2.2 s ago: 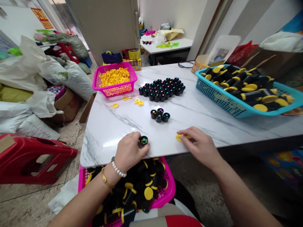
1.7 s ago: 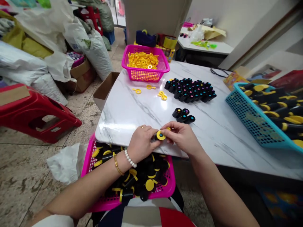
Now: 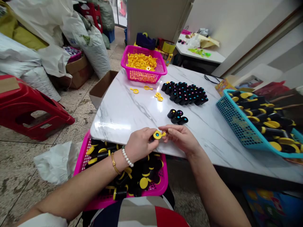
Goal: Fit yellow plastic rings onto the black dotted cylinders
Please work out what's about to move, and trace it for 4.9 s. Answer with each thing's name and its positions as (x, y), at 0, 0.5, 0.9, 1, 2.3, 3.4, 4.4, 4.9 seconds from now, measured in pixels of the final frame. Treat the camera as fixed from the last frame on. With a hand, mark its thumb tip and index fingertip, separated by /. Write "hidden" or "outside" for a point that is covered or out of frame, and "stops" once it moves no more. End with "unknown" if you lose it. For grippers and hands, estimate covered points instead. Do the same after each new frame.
black cylinder with yellow dot: (171, 113) (171, 113) (171, 113) (171, 113) (171, 113) (171, 113) (157, 134) (156, 134)
yellow plastic ring with tab: (135, 91) (135, 91) (135, 91) (135, 91) hidden (173, 143) (163, 132) (163, 131)
left hand: (157, 140)/(159, 134) (159, 140)/(159, 136) (161, 139)/(160, 142) (161, 138)/(160, 142) (142, 94)/(139, 94) (178, 124)/(176, 115) (159, 139)/(159, 133) (158, 139)/(157, 133)
right hand: (168, 131)/(161, 129) (156, 133)/(157, 129) (158, 134)/(154, 131) (158, 135)/(153, 127) unknown

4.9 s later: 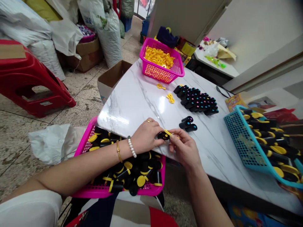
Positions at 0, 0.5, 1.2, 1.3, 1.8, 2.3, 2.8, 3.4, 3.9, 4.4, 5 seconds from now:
black cylinder with yellow dot: (163, 136) (163, 134) (161, 135) (162, 135) (164, 135) (162, 136) (162, 137) (161, 187) hidden hidden hidden
yellow plastic ring with tab: (168, 133) (167, 133) (167, 135) (168, 136) (170, 135) (168, 137) (168, 138) (170, 188) hidden hidden hidden
yellow plastic ring with tab: (171, 100) (171, 100) (171, 100) (171, 100) (171, 100) (171, 100) (171, 100) (171, 100) (173, 99) (165, 115) (171, 136)
yellow plastic ring with tab: (169, 96) (169, 96) (169, 96) (169, 96) (169, 96) (169, 96) (169, 96) (169, 96) (171, 97) (161, 114) (165, 127)
left hand: (165, 141)/(165, 135) (165, 141)/(164, 135) (163, 141)/(163, 135) (165, 141)/(164, 136) (170, 132)/(165, 138) (168, 144)/(169, 134) (167, 143)/(169, 138) (160, 163)/(167, 153) (174, 101)/(174, 98) (168, 118)/(166, 115) (176, 123)/(168, 124)
right hand: (170, 135)/(169, 132) (170, 133)/(168, 127) (169, 134)/(167, 131) (169, 134)/(167, 133) (169, 134)/(171, 134) (172, 138)/(172, 139) (166, 135)/(169, 133) (160, 187)/(160, 178) (157, 176)/(152, 170) (178, 169)/(171, 165) (177, 134)/(174, 132)

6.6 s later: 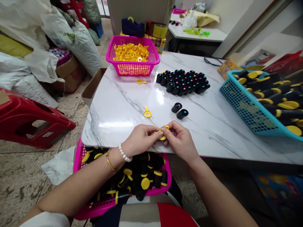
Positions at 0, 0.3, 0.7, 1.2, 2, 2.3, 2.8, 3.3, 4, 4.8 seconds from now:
black cylinder with pink dot: (177, 108) (177, 108) (177, 108) (177, 108) (177, 108) (177, 108) (177, 108) (177, 108) (164, 110) (150, 132)
yellow plastic ring with tab: (148, 113) (148, 113) (148, 113) (148, 113) (148, 112) (158, 117) (167, 128) (185, 135) (183, 138) (154, 130)
left hand: (165, 132)/(165, 138) (166, 137)/(165, 131) (164, 143)/(168, 133) (164, 145)/(164, 137) (147, 115)/(145, 108) (156, 119)/(153, 116) (167, 128)/(170, 124) (184, 140)/(185, 135) (166, 116)/(168, 109) (152, 138)/(151, 133)
right hand: (162, 127)/(164, 131) (164, 127)/(162, 128) (170, 126)/(164, 132) (162, 137)/(159, 128) (167, 139)/(164, 136) (176, 128)/(172, 128) (177, 129)/(176, 124) (183, 136)/(184, 134) (189, 137)/(182, 135) (150, 124)/(153, 127)

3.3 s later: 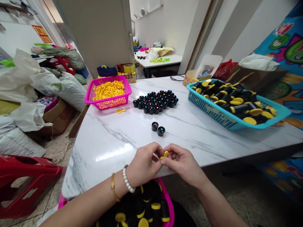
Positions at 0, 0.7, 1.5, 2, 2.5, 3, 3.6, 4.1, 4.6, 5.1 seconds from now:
black cylinder with pink dot: (155, 126) (144, 134) (134, 161) (129, 163) (130, 162) (133, 172) (78, 209) (80, 208) outside outside
yellow plastic ring with tab: (165, 155) (165, 159) (138, 158) (135, 159) (134, 158) (137, 169) (81, 203) (81, 204) (96, 220) outside
left hand: (163, 162)/(163, 156) (146, 140)/(146, 133) (136, 168)/(135, 162) (133, 163)/(135, 164) (133, 158)/(133, 162) (136, 177)/(135, 169) (76, 212)/(77, 199) (80, 204)/(81, 198) outside/(91, 209) outside
right hand: (161, 158)/(163, 155) (168, 157)/(163, 156) (129, 155)/(135, 156) (130, 157)/(133, 156) (128, 154)/(132, 158) (132, 168)/(130, 161) (138, 183)/(135, 179) (133, 184)/(130, 190) (118, 204)/(115, 197) outside

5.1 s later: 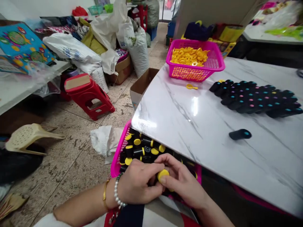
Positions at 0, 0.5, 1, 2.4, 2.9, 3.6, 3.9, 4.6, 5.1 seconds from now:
black cylinder with pink dot: (160, 178) (136, 138) hidden hidden hidden hidden hidden hidden hidden
yellow plastic ring with tab: (163, 176) (138, 138) hidden hidden hidden hidden hidden hidden hidden
black cylinder with blue dot: (240, 134) (240, 134) (243, 134) (226, 137) (217, 144) (217, 145) (216, 144) (224, 143) (220, 148)
yellow plastic ring with tab: (190, 86) (190, 86) (193, 85) (236, 158) (225, 146) (225, 147) (224, 145) (230, 144) (226, 149)
left hand: (161, 180)/(166, 169) (136, 139)/(136, 131) (190, 91)/(190, 83) (229, 147)/(230, 131) (227, 156)/(226, 144) (227, 158)/(216, 146) (228, 156)/(217, 146) (235, 145)/(222, 154) (230, 159)/(224, 149)
right hand: (161, 176)/(158, 162) (210, 160)/(207, 152) (247, 139)/(254, 131) (239, 154)/(234, 151) (230, 141)/(225, 137) (227, 138)/(224, 142) (228, 138)/(224, 141) (231, 137)/(221, 134) (244, 138)/(222, 140)

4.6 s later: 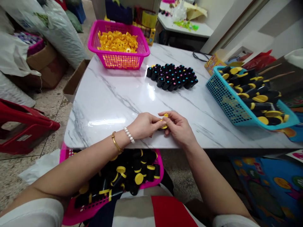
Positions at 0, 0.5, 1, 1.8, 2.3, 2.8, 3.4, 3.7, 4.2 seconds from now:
yellow plastic ring with tab: (165, 122) (164, 128) (162, 128) hidden hidden hidden hidden hidden hidden
left hand: (166, 123)/(163, 133) (167, 134)/(164, 128) (167, 133)/(160, 129) (96, 167)/(96, 151) (145, 81)/(140, 79) (151, 62)/(149, 68) (158, 65)/(157, 72) (159, 64)/(159, 74) (161, 66)/(162, 75)
right hand: (163, 117)/(159, 117) (169, 115)/(160, 121) (162, 124)/(161, 123) (173, 127)/(171, 128) (212, 74)/(204, 81) unknown

